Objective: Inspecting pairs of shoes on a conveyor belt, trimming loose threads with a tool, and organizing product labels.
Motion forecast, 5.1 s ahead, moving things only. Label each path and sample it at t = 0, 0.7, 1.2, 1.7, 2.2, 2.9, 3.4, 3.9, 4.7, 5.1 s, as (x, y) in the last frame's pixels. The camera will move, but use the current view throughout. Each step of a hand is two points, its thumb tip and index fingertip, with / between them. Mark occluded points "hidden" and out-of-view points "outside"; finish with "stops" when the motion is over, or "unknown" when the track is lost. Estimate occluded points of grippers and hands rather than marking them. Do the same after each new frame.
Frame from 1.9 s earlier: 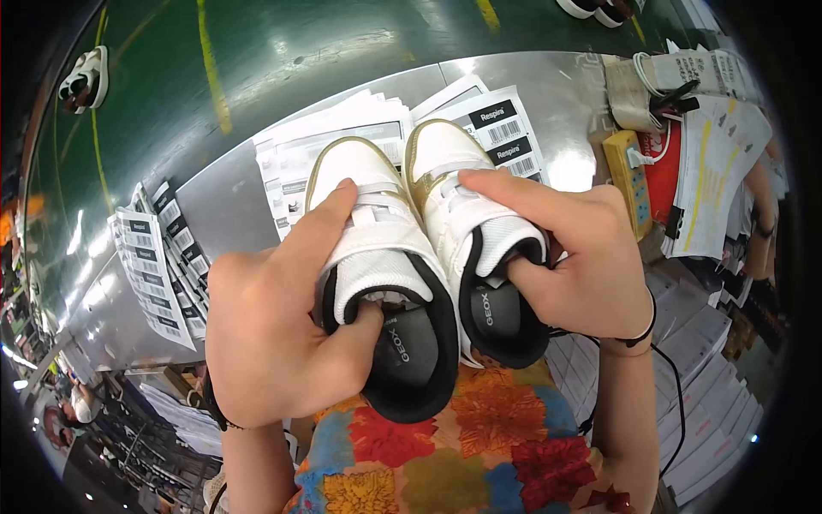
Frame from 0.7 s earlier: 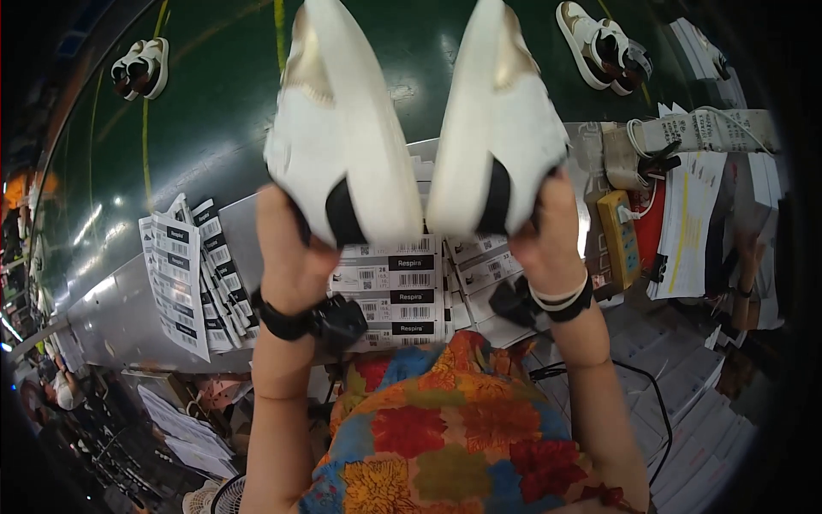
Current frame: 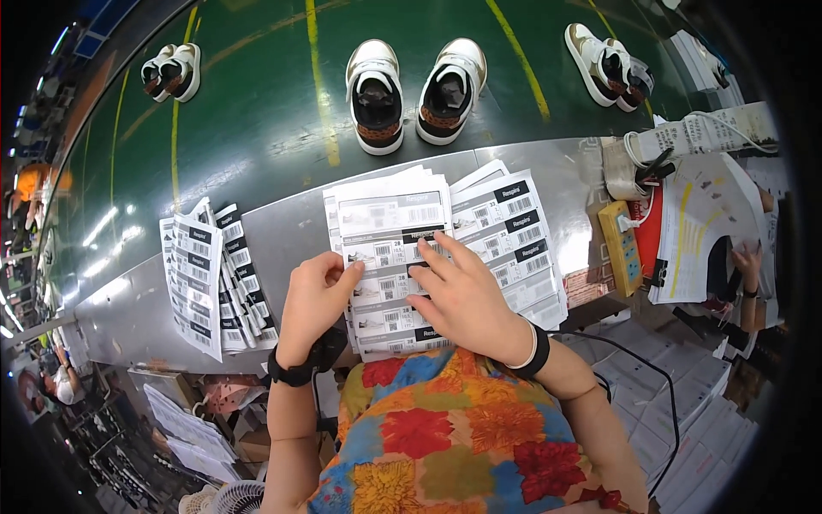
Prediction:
white and gold sneaker: (159, 73) (159, 73) (159, 73) (159, 73) (159, 73) (159, 73) (159, 73) (159, 73) (159, 73) (186, 25)
sheet of barcode labels: (396, 267) (445, 155) (457, 159) (453, 194) (404, 250) stops
single barcode label: hidden hidden hidden (548, 274) (527, 239) (557, 136) (571, 95) (580, 64) stops
left hand: (361, 268)/(348, 273) (467, 290)/(438, 297) (500, 309)/(470, 315) (454, 292)/(441, 310) (396, 298)/(373, 248) (251, 267)/(205, 227) (220, 268)/(177, 261) (213, 260)/(192, 268) (227, 81)/(198, 43) (248, 70)/(226, 61)
right hand: (417, 294)/(420, 270) (463, 305)/(475, 291) (492, 310)/(506, 291) (572, 268)/(568, 262) (489, 304)/(506, 294) (579, 145)/(584, 134) (545, 68)/(551, 63) (329, 254)/(318, 219) (405, 294)/(391, 284) (514, 369)/(473, 336)

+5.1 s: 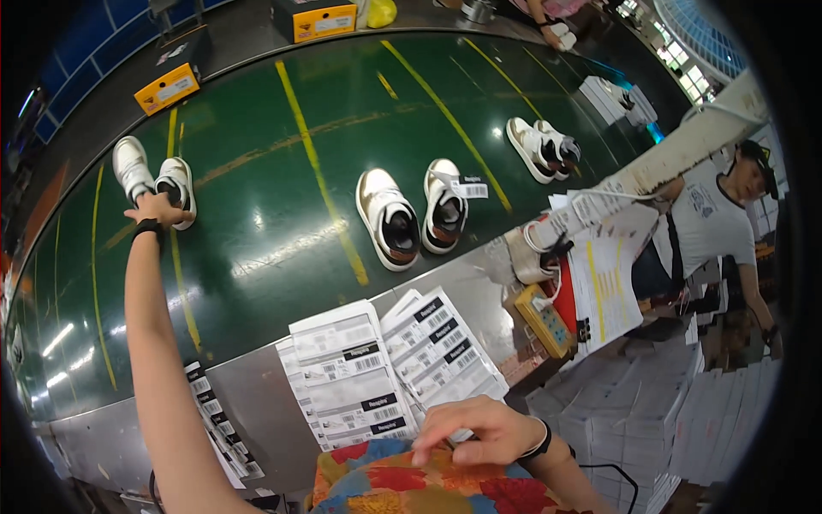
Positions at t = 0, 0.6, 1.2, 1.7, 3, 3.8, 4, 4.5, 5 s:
white and gold sneaker: (134, 172) (129, 248) (148, 241) (168, 273) (347, 404) (360, 408) (356, 404) (347, 378) (347, 378)
white and gold sneaker: (177, 190) (177, 190) (177, 190) (177, 190) (394, 380) (414, 388) (428, 391) (403, 420) (400, 431)
left hand: (191, 221)/(170, 208) (182, 205)/(164, 203) (145, 241)/(146, 214) (193, 268)/(167, 243) (357, 450)/(318, 413) (380, 453)/(365, 428) (390, 446)/(368, 418) (423, 431)/(361, 359) (440, 440)/(371, 359)
right hand: (451, 458)/(414, 444) outside (434, 374)/(431, 365) (403, 388)/(402, 379) (419, 426)/(420, 373) (430, 421)/(425, 398) (456, 403)/(462, 393) (448, 441)/(457, 414) (471, 448)/(466, 438)

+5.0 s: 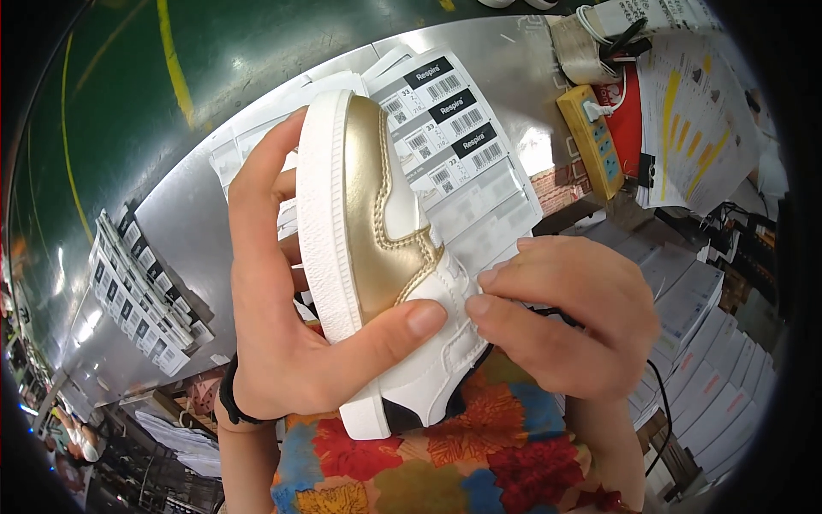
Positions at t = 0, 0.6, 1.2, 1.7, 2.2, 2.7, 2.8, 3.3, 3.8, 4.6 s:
white and gold sneaker: (385, 263) (387, 276) (396, 286) (405, 286) (382, 286) (390, 276) (389, 277) (394, 282) stops
black and red thread snips: hidden hidden hidden hidden (654, 61) (618, 54) (619, 60) (648, 75) (524, 299) (545, 336)
left hand: (435, 309)/(304, 122) (435, 311)/(322, 143) (449, 333)/(340, 155) (453, 330)/(351, 149) (444, 299)/(351, 144) (434, 284)/(355, 142) (435, 282)/(353, 141) (445, 284)/(369, 145) (452, 302)/(354, 135) (455, 324)/(352, 140)
right hand: (491, 323)/(488, 304) (510, 314)/(517, 304) (505, 343)/(499, 333) (516, 328)/(522, 332) (524, 397)/(530, 384) (611, 66)/(616, 49) (610, 60)/(618, 48) (673, 76)/(678, 68) (561, 256)/(528, 253) (520, 355)/(559, 295)

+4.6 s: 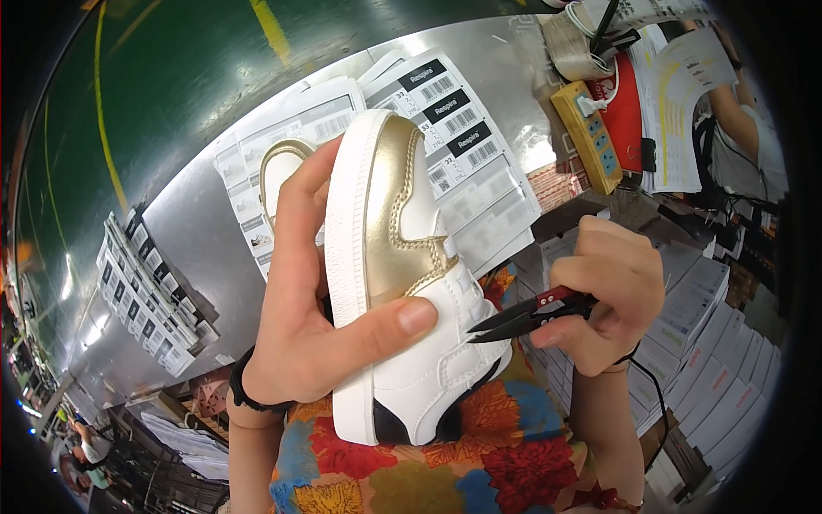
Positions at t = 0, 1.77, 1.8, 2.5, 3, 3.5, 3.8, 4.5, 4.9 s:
black and red thread snips: (529, 315) (535, 314) (535, 314) (532, 315) (522, 328) (519, 328) stops
right hand: (515, 345)/(552, 283) (521, 344)/(563, 283) (521, 344)/(563, 283) (533, 344)/(548, 272) (529, 379)/(554, 299) stops

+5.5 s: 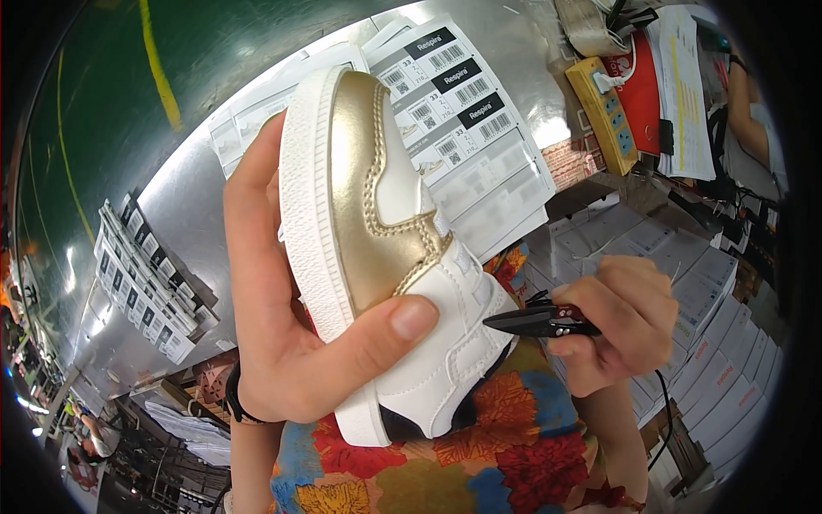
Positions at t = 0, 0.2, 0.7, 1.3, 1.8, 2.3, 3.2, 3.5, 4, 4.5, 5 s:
white and gold sneaker: (272, 124) (272, 124) (272, 124) (272, 124) (272, 124) (272, 124) (272, 124) (272, 124) (272, 124) (326, 213) (348, 235)
white and gold sneaker: hidden hidden hidden hidden hidden hidden (333, 219) (312, 218) (472, 131) (429, 154) (411, 174)
black and red thread snips: (542, 321) (539, 322) (545, 320) (539, 329) (559, 361) (610, 287) (637, 57) (535, 85) stops
right hand: (526, 344)/(564, 287) (526, 348)/(550, 287) (537, 347)/(557, 280) (521, 357)/(553, 295) (531, 396)/(545, 323) (501, 385)/(555, 245) (627, 73)/(637, 51) (519, 100)/(543, 52) (477, 191)/(492, 97) (463, 207)/(456, 178) (394, 128)/(392, 113)

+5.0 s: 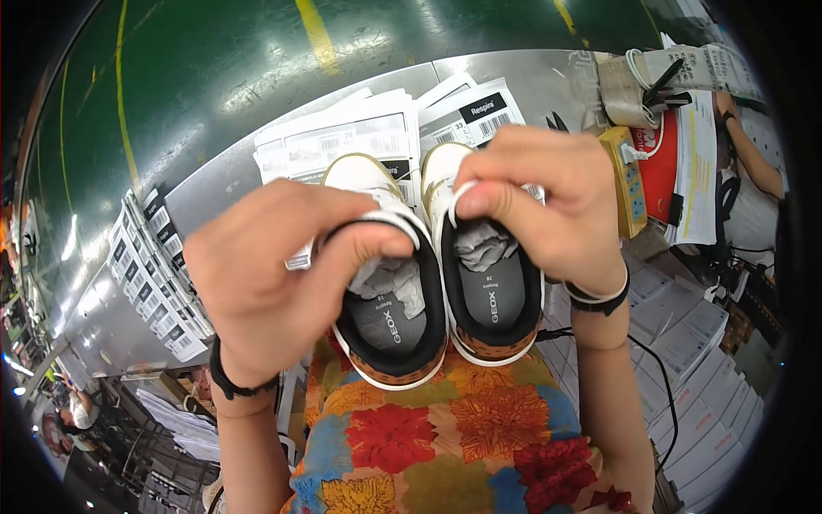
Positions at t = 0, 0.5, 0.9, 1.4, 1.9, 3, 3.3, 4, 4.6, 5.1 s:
white and gold sneaker: (383, 270) (366, 266) (373, 246) (397, 269) (396, 297) outside outside stops
white and gold sneaker: (482, 257) (474, 241) (454, 226) (485, 257) (494, 285) outside outside stops
sheet of barcode labels: (353, 144) (353, 144) (353, 144) (353, 144) (353, 144) (353, 144) (353, 144) (350, 209) (405, 190) (405, 191)
left hand: (368, 212)/(345, 190) (360, 160)/(347, 168) (378, 251)/(363, 231) (381, 298)/(376, 244) (360, 318)/(365, 233) (259, 39)/outside (311, 149)/(293, 80) (314, 209)/(293, 201) (366, 271)/(356, 220) (382, 313)/(372, 267)
right hand: (461, 200)/(462, 186) (440, 136)/(435, 134) (445, 259)/(458, 227) (514, 269)/(511, 206) (509, 280)/(515, 226) (456, 10)/outside (440, 90)/(438, 56) (393, 317)/(387, 308) (366, 269)/(395, 229) (403, 273)/(414, 251)

